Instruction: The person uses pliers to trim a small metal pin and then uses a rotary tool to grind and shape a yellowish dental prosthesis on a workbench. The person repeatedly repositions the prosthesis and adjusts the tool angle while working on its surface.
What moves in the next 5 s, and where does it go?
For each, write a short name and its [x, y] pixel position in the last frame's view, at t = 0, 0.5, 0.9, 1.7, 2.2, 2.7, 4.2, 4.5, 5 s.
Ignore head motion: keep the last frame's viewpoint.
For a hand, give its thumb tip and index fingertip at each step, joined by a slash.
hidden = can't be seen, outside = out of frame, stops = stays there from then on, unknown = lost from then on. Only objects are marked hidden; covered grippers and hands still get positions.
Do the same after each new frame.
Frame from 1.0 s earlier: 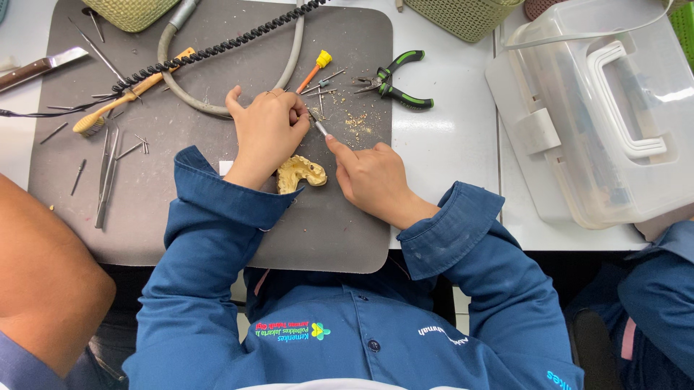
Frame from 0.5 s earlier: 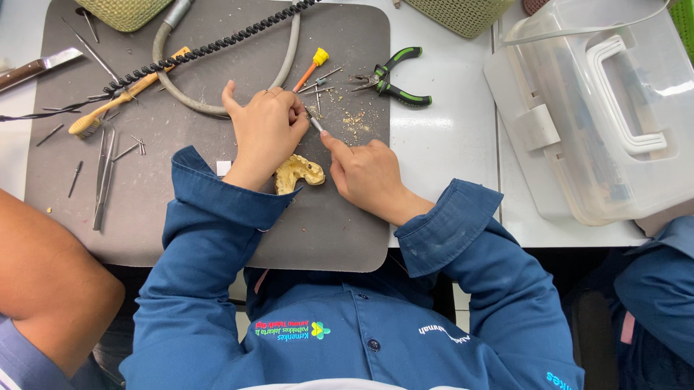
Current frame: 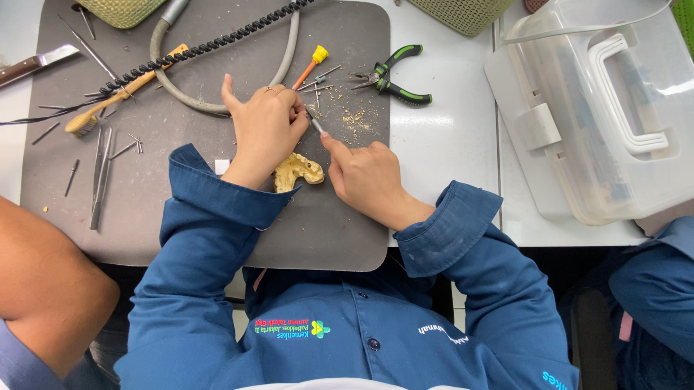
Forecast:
silver craft knife: [319, 128] [313, 125] [314, 128] [312, 130] [314, 126] [326, 118] [361, 121] [365, 156] [357, 149]
left hand: [301, 108]/[299, 114] [298, 108]/[296, 113] [296, 112]/[294, 116] [294, 120]/[290, 125] [293, 123]/[285, 129] [300, 119]/[297, 120] [295, 106]/[295, 109] stops
right hand: [335, 160]/[323, 136] [326, 157]/[317, 134] [328, 163]/[319, 139] [326, 164]/[317, 138] [328, 163]/[318, 140] [346, 145]/[334, 126] [383, 134]/[378, 123] [395, 149]/[383, 148] [383, 146]/[373, 140]

